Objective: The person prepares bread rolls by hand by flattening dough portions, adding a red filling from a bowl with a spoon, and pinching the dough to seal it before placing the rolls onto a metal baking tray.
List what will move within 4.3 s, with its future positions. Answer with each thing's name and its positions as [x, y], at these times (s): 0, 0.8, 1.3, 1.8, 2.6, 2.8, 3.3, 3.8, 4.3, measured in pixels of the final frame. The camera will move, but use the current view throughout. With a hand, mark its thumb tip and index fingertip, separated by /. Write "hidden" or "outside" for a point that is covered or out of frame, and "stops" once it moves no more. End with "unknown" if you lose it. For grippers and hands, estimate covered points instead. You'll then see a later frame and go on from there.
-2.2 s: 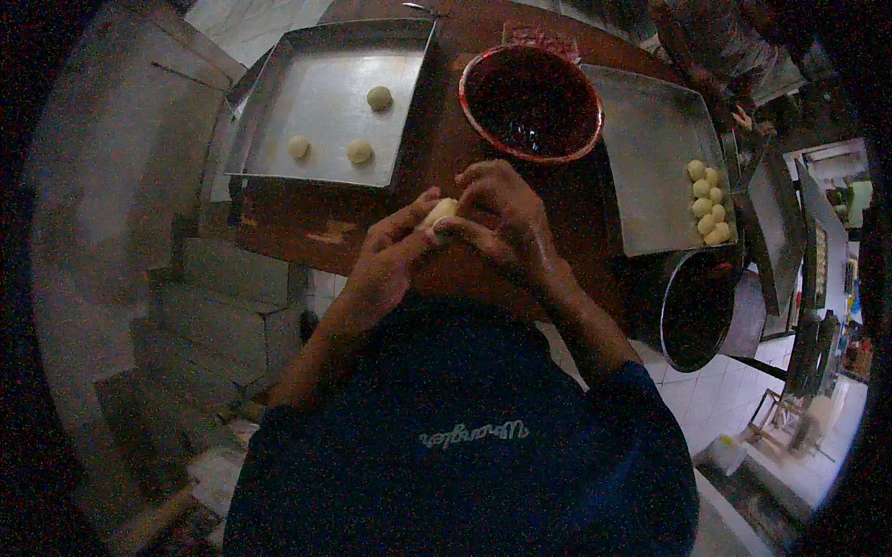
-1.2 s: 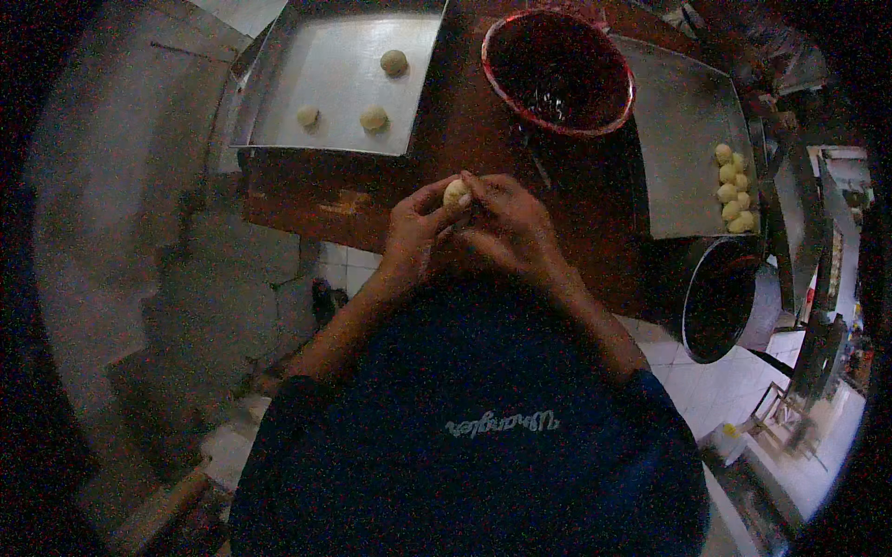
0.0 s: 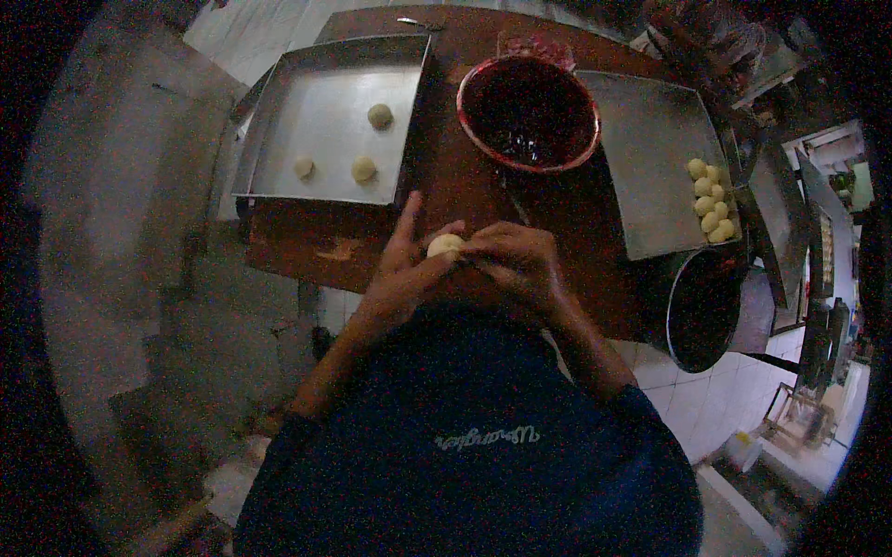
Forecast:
pale dough ball: [446, 248] [487, 257] [553, 251] [545, 248] [534, 245] [428, 176] [378, 105] [366, 99] [366, 99]
left hand: [446, 249]/[448, 217] [463, 250]/[474, 260] [377, 253]/[355, 232] [349, 263]/[327, 237] [288, 224]/[270, 216] [328, 213]/[303, 207] [372, 216]/[361, 202] [384, 236]/[378, 223] [354, 222]/[348, 209]
right hand: [475, 265]/[465, 246] [507, 261]/[510, 246] [567, 273]/[570, 274] [534, 238]/[543, 231] [526, 250]/[529, 226] [421, 185]/[426, 168] [364, 114]/[370, 88] [304, 253]/[298, 215] [458, 265]/[468, 238]

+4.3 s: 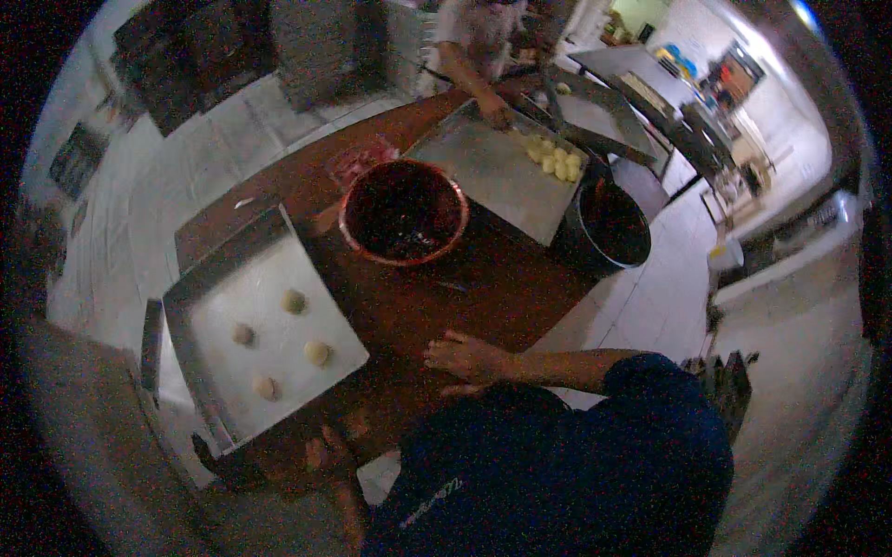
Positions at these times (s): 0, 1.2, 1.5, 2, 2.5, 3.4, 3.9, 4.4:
pale dough ball: hidden hidden hidden [502, 190] [473, 320] [442, 352] [349, 396] [354, 395]
pale dough ball: hidden hidden hidden [509, 198] [467, 309] [490, 308] [423, 354] [423, 354]
pale dough ball: hidden hidden hidden [545, 185] [503, 271] [521, 266] [515, 273] [492, 265]
metal spoon: [446, 284] [446, 284] [446, 284] [446, 284] [446, 284] [446, 284] [446, 284] [446, 253]
left hand: [331, 430]/[316, 425] [507, 282]/[505, 250] [507, 285]/[509, 248] [510, 264]/[503, 232] [436, 334]/[416, 330] [455, 338]/[417, 329] [360, 392]/[339, 384] [362, 390]/[332, 390]
right hand: [445, 391]/[430, 366] [536, 191]/[509, 160] [530, 185]/[519, 170] [511, 196]/[500, 188] [509, 325]/[474, 309] [511, 297]/[498, 252] [478, 281]/[473, 256] [438, 246]/[439, 240]

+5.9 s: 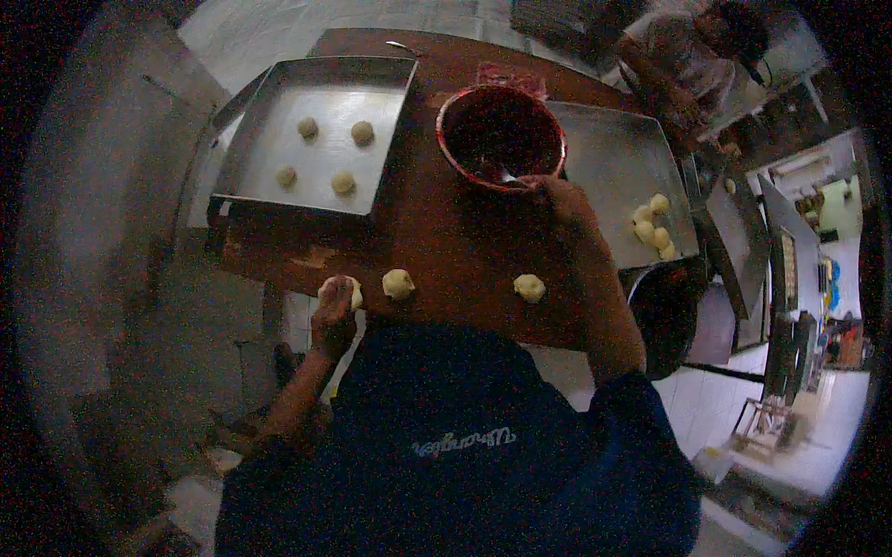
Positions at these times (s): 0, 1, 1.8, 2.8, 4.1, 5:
pale dough ball: [341, 292] [380, 204] [381, 236] [355, 270] [393, 258] [457, 295]
metal spoon: [513, 180] [458, 204] [445, 235] stops
left hand: [347, 310]/[347, 282] [340, 194]/[374, 183] [320, 221]/[384, 209] [356, 281]/[347, 248] [381, 291]/[387, 242] [339, 251]/[319, 221]
right hand: [537, 184]/[524, 182] [472, 214]/[471, 206] [408, 345]/[401, 276] [371, 292]/[363, 270] [414, 272]/[410, 252] [449, 297]/[457, 280]

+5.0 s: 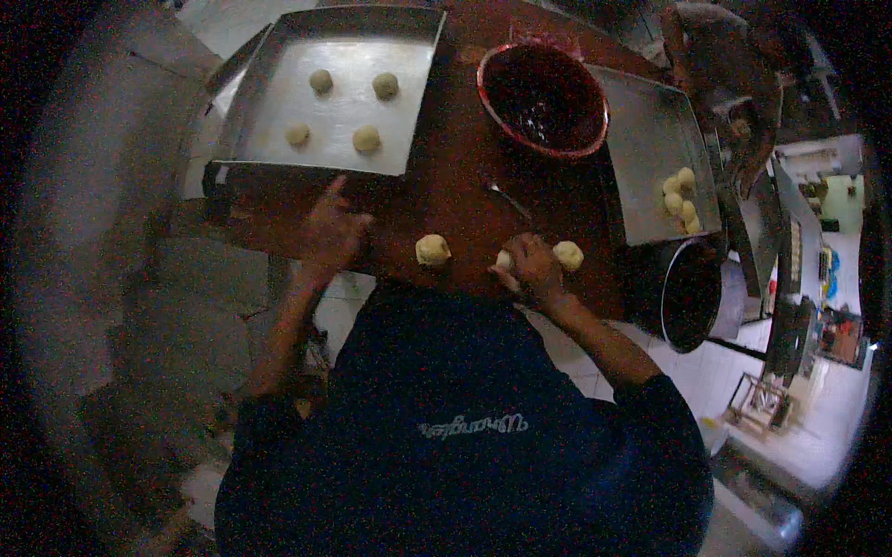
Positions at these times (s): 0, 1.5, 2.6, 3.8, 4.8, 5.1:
pale dough ball: [506, 260] [497, 251] [257, 123] stops
pale dough ball: [432, 251] [432, 251] [432, 251] [411, 213] stops
metal spoon: [506, 198] [506, 198] [506, 198] [544, 93] [505, 142] [511, 149]
left hand: [369, 217]/[344, 184] [315, 206]/[303, 200] [332, 198]/[325, 194] [415, 221]/[414, 188] [418, 234]/[407, 192] [411, 229]/[408, 205]
right hand: [496, 263]/[506, 244] [495, 269]/[500, 229] [349, 208]/[351, 197] [550, 97]/[549, 88] [520, 155]/[520, 144] [524, 155]/[523, 148]

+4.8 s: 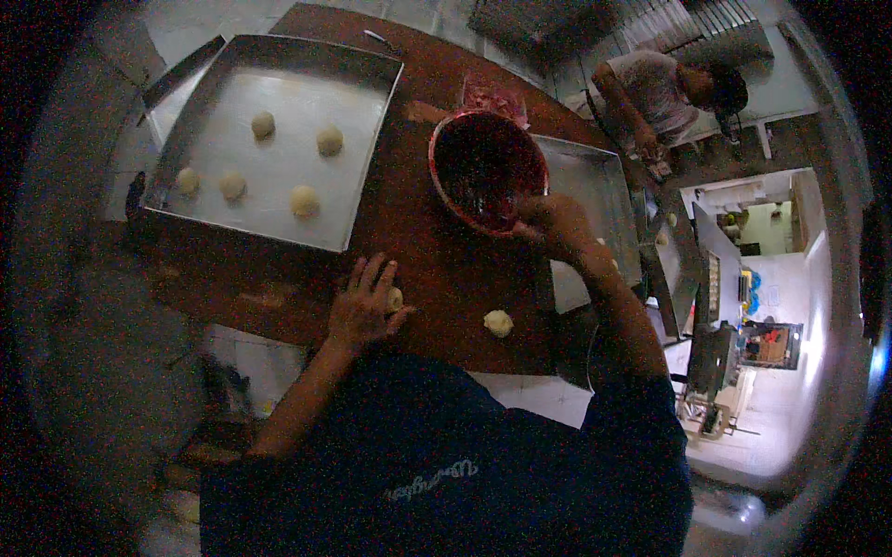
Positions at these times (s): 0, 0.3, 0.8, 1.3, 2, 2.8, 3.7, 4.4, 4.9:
pale dough ball: [390, 298] [385, 288] [378, 290] [427, 259] [386, 257] [382, 279] [393, 319] [378, 317] [365, 299]
metal spoon: [510, 217] [506, 218] [465, 238] [444, 254] [435, 230] stops
left hand: [407, 309]/[392, 265] [392, 299]/[387, 274] [387, 300]/[392, 279] [394, 248]/[416, 245] [347, 253]/[384, 236] [388, 281]/[377, 255] [395, 326]/[392, 300] [386, 323]/[383, 300] [377, 304]/[365, 275]
right hand: [518, 227]/[517, 214] [518, 224]/[513, 215] [491, 250]/[471, 242] [455, 289]/[465, 263] [453, 273]/[463, 243] [405, 301]/[400, 278] [408, 344]/[404, 317] [403, 333]/[393, 318] [389, 316]/[381, 297]

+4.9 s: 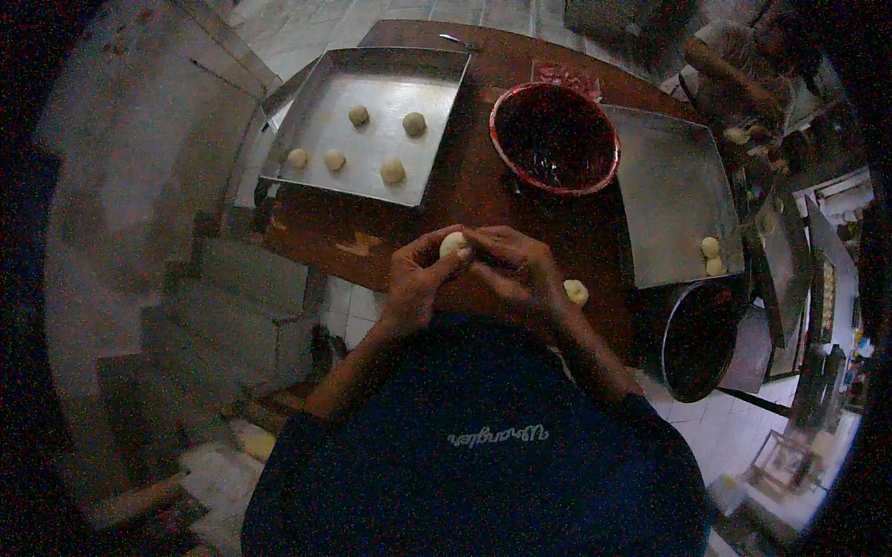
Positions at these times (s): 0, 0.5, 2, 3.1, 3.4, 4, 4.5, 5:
pale dough ball: [454, 248] [459, 231] [511, 254] [382, 84] [386, 102] stops
pale dough ball: [574, 292] [574, 292] [574, 292] hidden hidden [611, 296] [499, 263] [515, 239]
metal spoon: [527, 195] [527, 195] [527, 195] [527, 195] [527, 195] [527, 195] [581, 203] [561, 216]
left hand: [466, 254]/[459, 227] [472, 251]/[463, 215] [419, 219]/[398, 209] [468, 228]/[447, 217] [479, 236]/[462, 226] [421, 226]/[395, 215] [521, 261]/[512, 236] [526, 242]/[529, 215]
right hand: [473, 264]/[465, 242] [473, 253]/[467, 229] [502, 248]/[505, 237] [375, 88]/[384, 71] [388, 107]/[394, 68] [608, 296]/[617, 294] [586, 219]/[588, 217] [567, 239]/[572, 237]

